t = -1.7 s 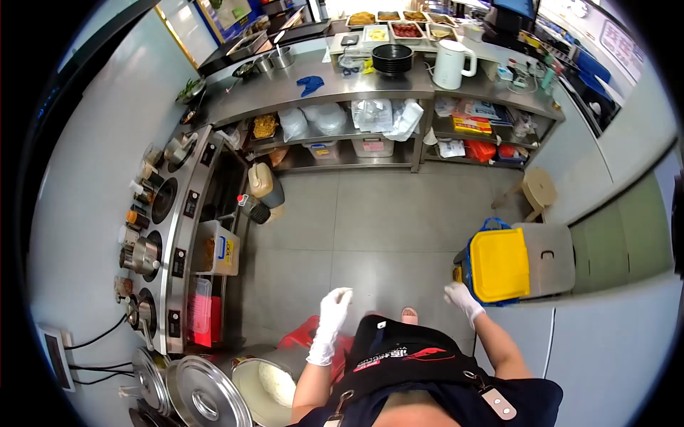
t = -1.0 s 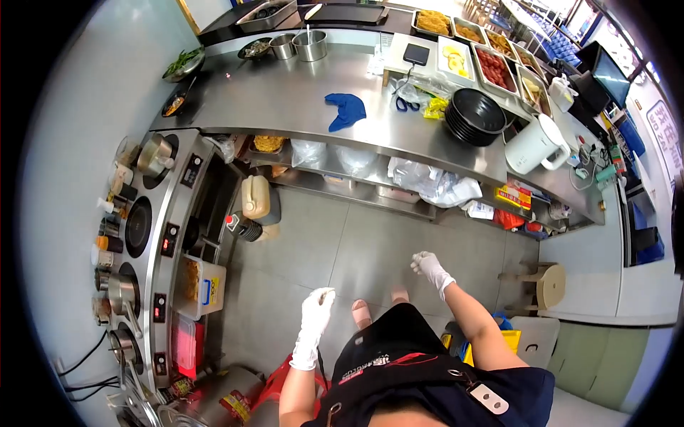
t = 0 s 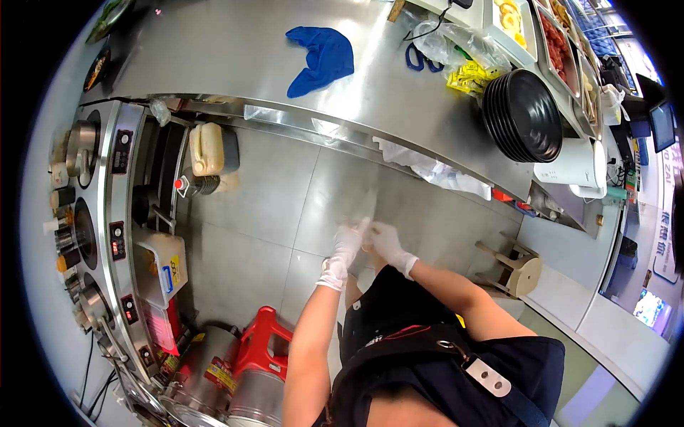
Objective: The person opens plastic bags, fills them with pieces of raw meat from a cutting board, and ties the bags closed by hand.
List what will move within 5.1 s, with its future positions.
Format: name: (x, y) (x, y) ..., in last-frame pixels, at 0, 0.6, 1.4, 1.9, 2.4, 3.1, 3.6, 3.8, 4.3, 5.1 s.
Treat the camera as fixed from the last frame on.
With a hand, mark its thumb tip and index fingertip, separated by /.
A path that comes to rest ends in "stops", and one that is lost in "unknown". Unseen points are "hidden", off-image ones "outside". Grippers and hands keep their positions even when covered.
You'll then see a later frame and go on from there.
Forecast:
bunch of clear plastic bags: (359, 219) (325, 235) (337, 231) (345, 224) (368, 229) (330, 241) (328, 249) (329, 254) (325, 264) (331, 262)
left hand: (366, 221)/(360, 219) (330, 236)/(327, 232) (345, 234)/(338, 222) (352, 227)/(347, 215) (368, 228)/(367, 228) (332, 253)/(319, 231) (329, 260)/(320, 240) (326, 267)/(317, 246) (324, 270)/(314, 252) (327, 266)/(320, 252)
right hand: (368, 232)/(366, 229) (405, 157)/(405, 160) (415, 170)/(416, 176) (417, 175)/(421, 185) (370, 246)/(372, 244) (415, 167)/(415, 171) (426, 173)/(432, 178) (420, 174)/(426, 178) (400, 197)/(408, 184) (408, 174)/(419, 180)

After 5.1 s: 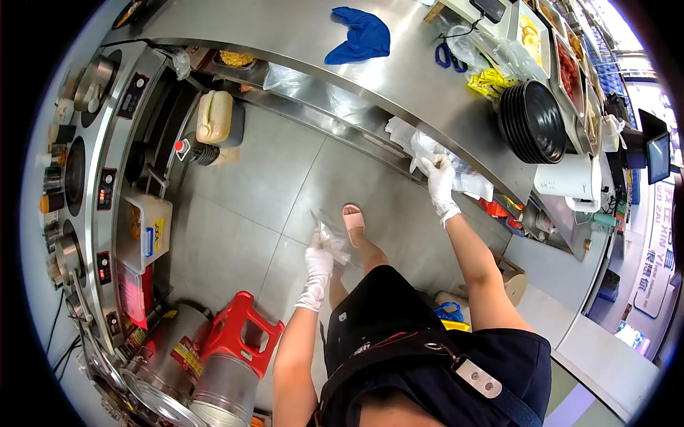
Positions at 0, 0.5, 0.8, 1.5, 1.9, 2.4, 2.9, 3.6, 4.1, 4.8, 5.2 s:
bunch of clear plastic bags: (331, 238) (342, 239) (343, 237) (342, 238) (342, 237) (337, 238) (307, 272) outside outside outside outside
clear plastic bag: (425, 149) (429, 154) (429, 152) (418, 151) (419, 149) (398, 171) (321, 271) hidden hidden hidden hidden
left hand: (326, 241)/(321, 226) (334, 240)/(328, 224) (335, 241)/(329, 224) (334, 240)/(328, 225) (335, 239)/(330, 225) (331, 239)/(327, 227) (304, 283)/(301, 271) (322, 424)/(319, 420) outside outside outside
right hand: (422, 159)/(432, 166) (438, 154)/(438, 163) (441, 152)/(439, 157) (423, 154)/(425, 153) (424, 150)/(431, 154) (383, 210)/(383, 207) (334, 284)/(338, 282) outside outside outside outside

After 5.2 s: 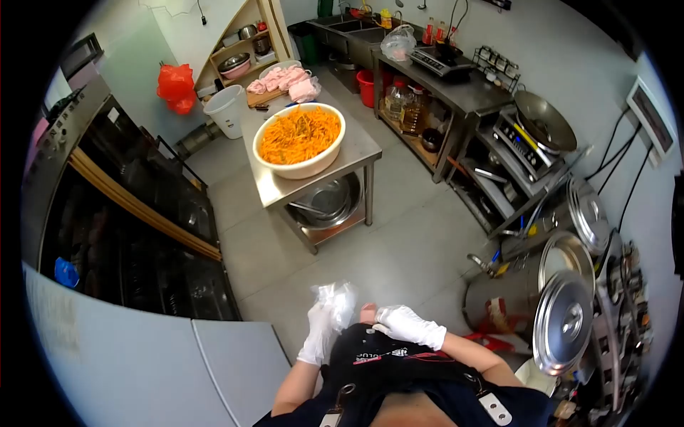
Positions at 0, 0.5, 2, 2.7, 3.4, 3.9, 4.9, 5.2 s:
bunch of clear plastic bags: (337, 302) (406, 148) (314, 100) (315, 103) (310, 94) stops
blue cloth: hidden (316, 85) (296, 98) (295, 110) stops
left hand: (332, 299)/(336, 297) (401, 155)/(401, 153) (318, 107)/(318, 112) (332, 114)/(331, 123) (331, 108)/(333, 107) (331, 110)/(330, 111) (324, 96)/(323, 99) (321, 103)/(321, 105)
right hand: (375, 328)/(380, 324) (440, 174)/(443, 176) (297, 97)/(294, 99) (323, 98)/(319, 102) (330, 92)/(323, 95) (328, 100)/(327, 102) (322, 91)/(320, 97) (316, 92)/(315, 93)

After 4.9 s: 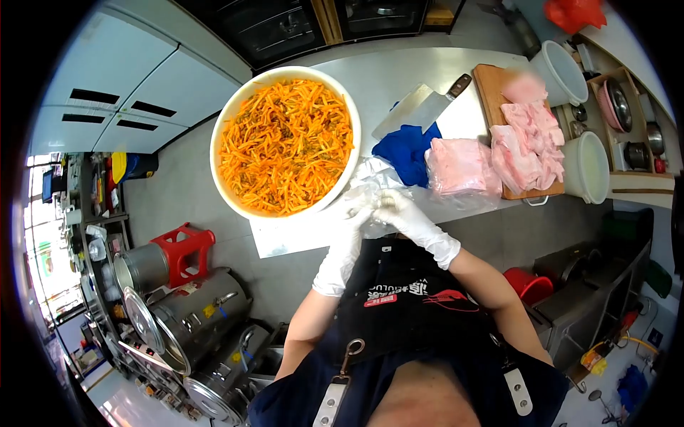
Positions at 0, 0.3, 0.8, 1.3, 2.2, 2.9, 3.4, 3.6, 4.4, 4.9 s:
clear plastic bag: (371, 207) (386, 201) (406, 202) (437, 184) (507, 163) (483, 170) (477, 174) (469, 169) (427, 186) (416, 195)
left hand: (368, 209)/(368, 204) (368, 198)/(370, 197) (383, 186)/(386, 187) (410, 196)/(411, 188) (483, 167)/(479, 164) (466, 174)/(454, 129) (449, 169)/(466, 168) (453, 165)/(450, 132) (388, 210)/(400, 163) (390, 221)/(380, 177)
right hand: (377, 207)/(377, 200) (406, 194)/(407, 193) (426, 190)/(425, 192) (458, 177)/(456, 179) (535, 175)/(547, 167) (513, 150)/(511, 153) (503, 167)/(495, 159) (496, 168)/(489, 148) (516, 173)/(515, 163) (467, 159)/(472, 150)

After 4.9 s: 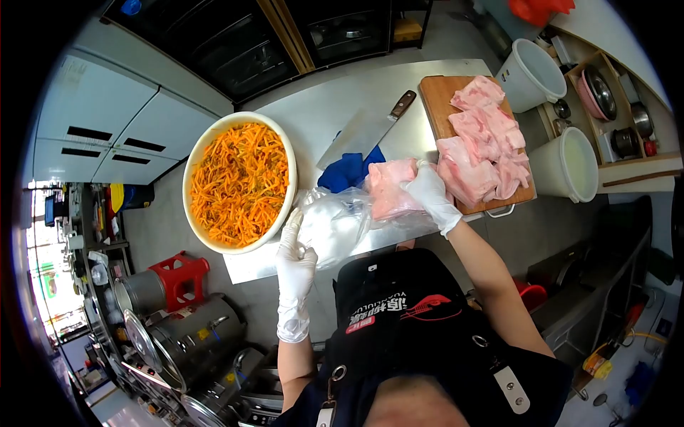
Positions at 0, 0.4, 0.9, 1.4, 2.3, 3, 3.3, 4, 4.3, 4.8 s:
clear plastic bag: (335, 224) (336, 226) (332, 231) (342, 226) (340, 224) (344, 223) (353, 222) (348, 228) (352, 226) (344, 228)
slab of raw pork: (393, 187) (397, 179) (338, 209) (346, 221) (342, 222) (348, 228) (354, 226) (348, 233) (352, 229) (344, 230)
left hand: (310, 250)/(297, 212) (311, 249)/(300, 213) (335, 223)/(327, 193) (339, 235)/(332, 208) (294, 220)/(298, 209) (347, 220)/(342, 202) (345, 212)/(343, 202) (345, 223)/(352, 217) (350, 208)/(347, 205) (355, 217)/(350, 220)
right hand: (405, 180)/(412, 169) (422, 171)/(415, 150) (364, 204)/(354, 198) (363, 220)/(361, 224) (384, 221)/(381, 213) (350, 211)/(336, 202) (362, 211)/(355, 186) (347, 219)/(348, 215) (356, 221)/(352, 209) (356, 218)/(359, 214)

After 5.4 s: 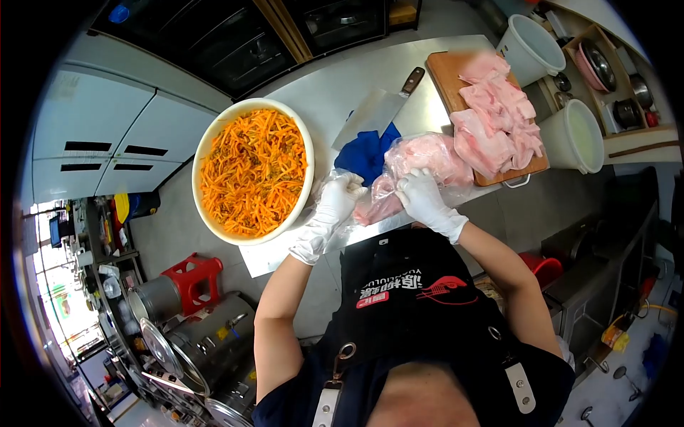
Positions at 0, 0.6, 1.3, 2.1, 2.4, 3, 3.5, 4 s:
left hand: (363, 190)/(362, 185) (368, 194)/(365, 192) (376, 199)/(373, 202) (355, 188)/(356, 193) (348, 197)/(348, 199) (367, 197)/(363, 188) (371, 195)/(369, 191) (373, 196)/(375, 197)
right hand: (400, 192)/(403, 191) (395, 198)/(398, 195) (386, 194)/(383, 192) (371, 200)/(369, 200) (372, 192)/(373, 193) (372, 191)/(373, 192) (378, 193)/(377, 192) (381, 193)/(383, 192)

